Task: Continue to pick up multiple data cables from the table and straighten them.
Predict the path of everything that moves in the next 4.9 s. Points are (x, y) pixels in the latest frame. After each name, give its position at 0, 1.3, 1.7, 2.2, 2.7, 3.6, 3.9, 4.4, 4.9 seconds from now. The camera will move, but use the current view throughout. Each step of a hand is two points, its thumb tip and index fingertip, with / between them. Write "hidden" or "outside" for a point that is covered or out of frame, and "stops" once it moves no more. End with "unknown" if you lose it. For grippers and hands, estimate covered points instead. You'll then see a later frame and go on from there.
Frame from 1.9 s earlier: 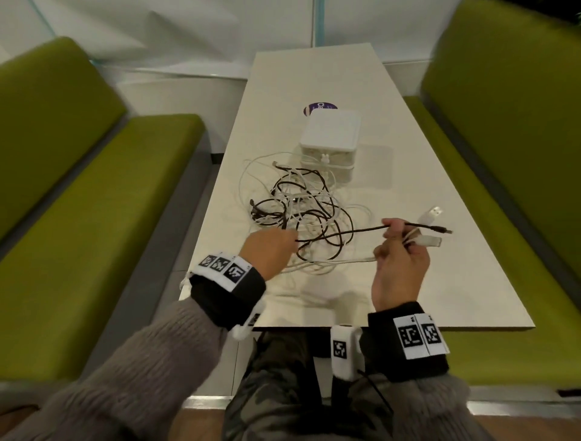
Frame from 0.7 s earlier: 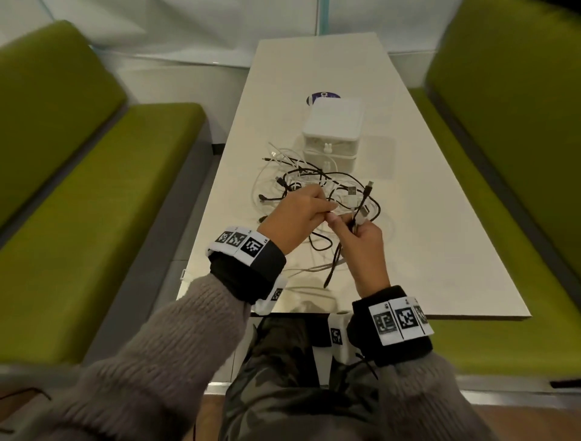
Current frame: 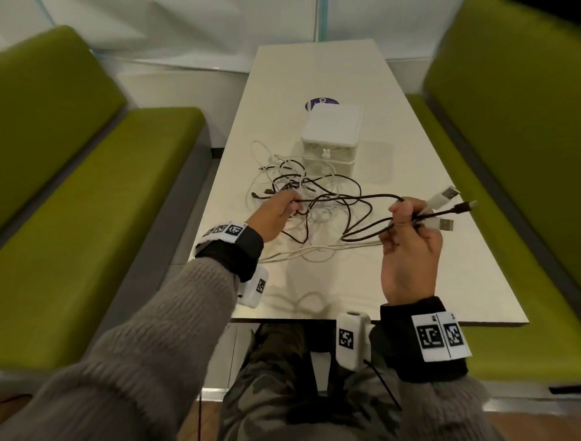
bunch of white USB cables: (345, 246) (334, 258) (322, 262) (327, 249) (338, 257) (336, 266) (317, 267) (319, 257) (329, 253)
black USB cable: (354, 197) (349, 191) (351, 189) (346, 219) (355, 220) (335, 231) (316, 236) (332, 186) (350, 213)
tangle of white and black cables: (304, 193) (294, 203) (297, 201) (306, 186) (304, 200) (301, 220) (280, 220) stops
left hand: (296, 204)/(299, 205) (322, 229)/(323, 224) (316, 226)/(319, 205) (305, 197)/(311, 173) (307, 208)/(309, 204) (297, 189)/(294, 205) (309, 206)/(311, 215) (313, 223)/(314, 229) (315, 212)/(316, 215)
right hand: (401, 204)/(400, 207) (342, 213)/(335, 216) (345, 213)/(340, 221) (371, 202)/(369, 211) (389, 212)/(385, 218) (373, 212)/(361, 218) (329, 212)/(329, 229) (331, 209)/(326, 224) (376, 200)/(358, 211)

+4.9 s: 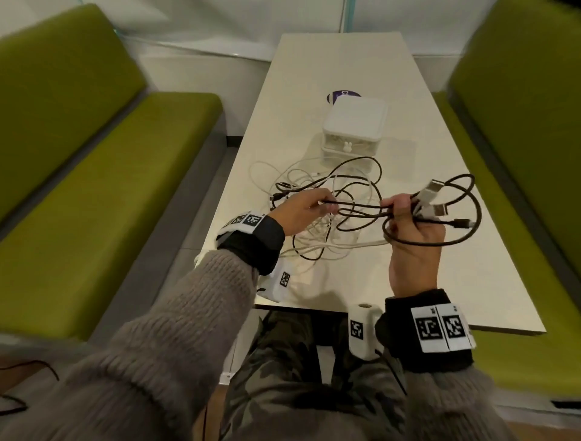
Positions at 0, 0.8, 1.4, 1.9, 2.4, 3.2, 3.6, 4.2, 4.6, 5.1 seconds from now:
bunch of white USB cables: (350, 246) (359, 254) (343, 272) (325, 274) (316, 272) (339, 270) (382, 196) (348, 252) (339, 259) (333, 255)
black USB cable: (372, 207) (373, 214) (358, 226) (262, 219) (252, 232) (258, 239) (259, 239) (302, 206) (306, 258) (324, 250)
left hand: (334, 204)/(335, 208) (317, 200)/(321, 206) (299, 182)/(302, 179) (115, 89)/(144, 107) (227, 109)/(243, 124) (338, 198)/(340, 208) (373, 231)/(375, 218) (199, 165)/(196, 167) (225, 230)/(236, 199) (300, 259)/(282, 269)
right hand: (402, 194)/(383, 205) (416, 204)/(399, 215) (385, 220)/(370, 226) (368, 243)/(369, 226) (358, 224)/(352, 222) (367, 217)/(378, 194) (373, 205)/(349, 212) (474, 202)/(451, 219) (462, 208)/(438, 225) (439, 207)/(424, 223)

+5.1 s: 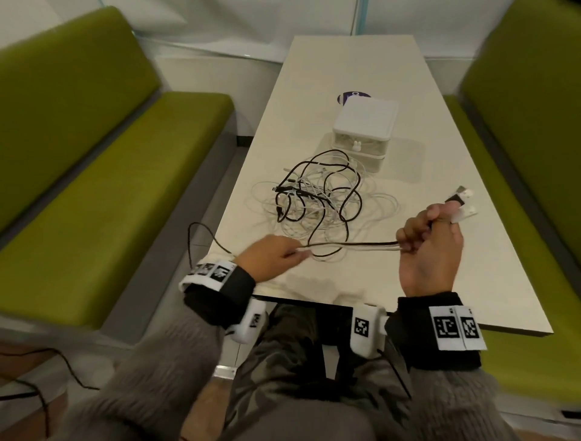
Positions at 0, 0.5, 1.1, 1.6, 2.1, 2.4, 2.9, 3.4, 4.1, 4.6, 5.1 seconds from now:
bunch of white USB cables: (340, 248) (303, 204) (299, 235) (329, 254) (352, 271) (344, 259) (367, 242) (343, 247) (338, 245) (339, 251) (342, 251)
black USB cable: (331, 244) (290, 198) (299, 227) (330, 248) (240, 262) (341, 252) (237, 257) (325, 242) (321, 239) (330, 246) (342, 247)
thick black USB cable: (316, 193) (316, 193) (316, 193) (316, 193) (316, 193) (316, 193) (316, 193) (316, 193) (314, 154) (346, 170) (340, 184)
tangle of white and black cables: (315, 200) (315, 200) (315, 200) (315, 200) (315, 200) (315, 200) (315, 200) (315, 200) (340, 173) (334, 188) (334, 188)
left hand: (308, 252)/(290, 261) (169, 152)/(171, 166) (203, 203)/(203, 198) (362, 191)/(366, 172) (407, 223)/(408, 227) (398, 205)/(396, 221) (363, 250)/(363, 255) (277, 216)/(283, 216) (274, 93)/(284, 102) (298, 146)/(304, 158) (346, 206)/(344, 224)
right hand: (447, 203)/(431, 219) (419, 196)/(400, 212) (423, 203)/(403, 218) (373, 213)/(379, 222) (374, 226)/(369, 219) (365, 218)/(359, 218) (388, 207)/(374, 214) (447, 229)/(446, 231) (424, 225)/(425, 228) (392, 212)/(392, 221) (371, 207)/(358, 209)

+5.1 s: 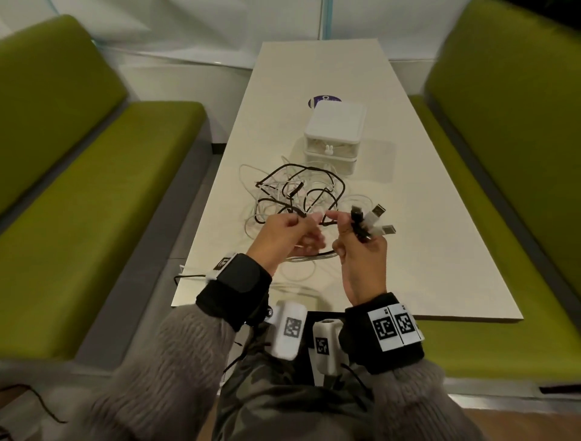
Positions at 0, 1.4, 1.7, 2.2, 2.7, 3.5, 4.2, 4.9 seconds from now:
bunch of white USB cables: (318, 258) (319, 252) (329, 257) (338, 262) (325, 267) (329, 265) (313, 272) (343, 263)
black USB cable: (318, 255) (306, 246) (316, 251) (339, 258) (320, 261) (320, 259) (308, 268) (334, 259)
thick black USB cable: (304, 195) (341, 107) (342, 169) (337, 204) (333, 215) (348, 216) (317, 208) (367, 182)
left hand: (319, 212)/(320, 230) (305, 87)/(304, 87) (326, 197)/(330, 210) (336, 248)/(328, 248) (302, 195)/(307, 190) (283, 229)/(288, 229) (317, 219)/(315, 218) (278, 150)/(281, 158)
right hand: (343, 213)/(331, 215) (408, 203)/(393, 207) (417, 207)/(395, 219) (367, 200)/(351, 215) (389, 207)/(388, 200) (409, 199)/(390, 207) (322, 206)/(319, 212) (454, 189)/(439, 192)

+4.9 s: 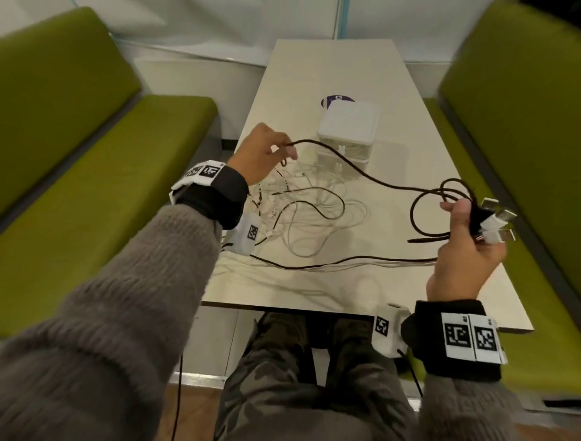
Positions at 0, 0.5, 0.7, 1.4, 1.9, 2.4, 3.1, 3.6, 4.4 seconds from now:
bunch of white USB cables: (354, 265) (338, 272) (333, 266) (333, 267) (328, 263) (341, 250) (333, 260) (333, 266) (313, 277)
black USB cable: (345, 260) (333, 266) (333, 262) (328, 260) (328, 259) (332, 245) (329, 254) (328, 259) (303, 273)
thick black USB cable: (386, 185) (347, 199) (373, 184) (386, 179) (353, 200) (387, 196) (374, 175) (375, 193) (257, 261)
left hand: (292, 149)/(295, 157) (323, 151)/(333, 151) (367, 181)/(374, 178) (329, 177)/(326, 193) (351, 221)/(346, 228) (313, 206)/(319, 209) (326, 97)/(337, 95) (287, 133)/(285, 140) (118, 210)/(114, 216)
right hand: (471, 195)/(455, 198) (399, 209)/(399, 209) (347, 206)/(351, 206) (401, 205)/(390, 212) (365, 202)/(361, 208) (418, 189)/(409, 190) (401, 198)/(401, 198) (412, 205)/(415, 202) (381, 217)/(372, 215)

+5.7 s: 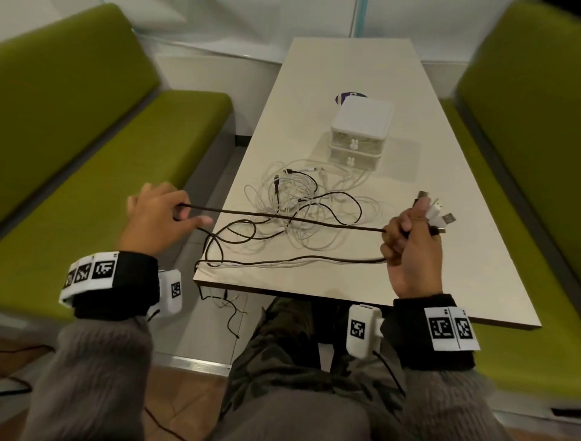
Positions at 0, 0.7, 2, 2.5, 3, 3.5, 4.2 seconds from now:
bunch of white USB cables: (304, 262) (303, 264) (324, 269) (338, 284) (338, 282) (345, 252) (321, 233)
black USB cable: (304, 257) (307, 260) (320, 265) (336, 281) (339, 279) (343, 248) (313, 225)
thick black USB cable: (281, 217) (248, 212) (329, 262) (343, 279) (348, 276) (343, 246) (313, 225)
left hand: (212, 219)/(182, 221) (110, 171)/(93, 152) (345, 190)/(348, 189) (383, 219)/(390, 212) (387, 229)/(370, 184) (323, 264)/(305, 265) (244, 214)/(239, 221)
right hand: (427, 197)/(411, 228) (428, 194)/(409, 227) (338, 221)/(331, 241) unknown

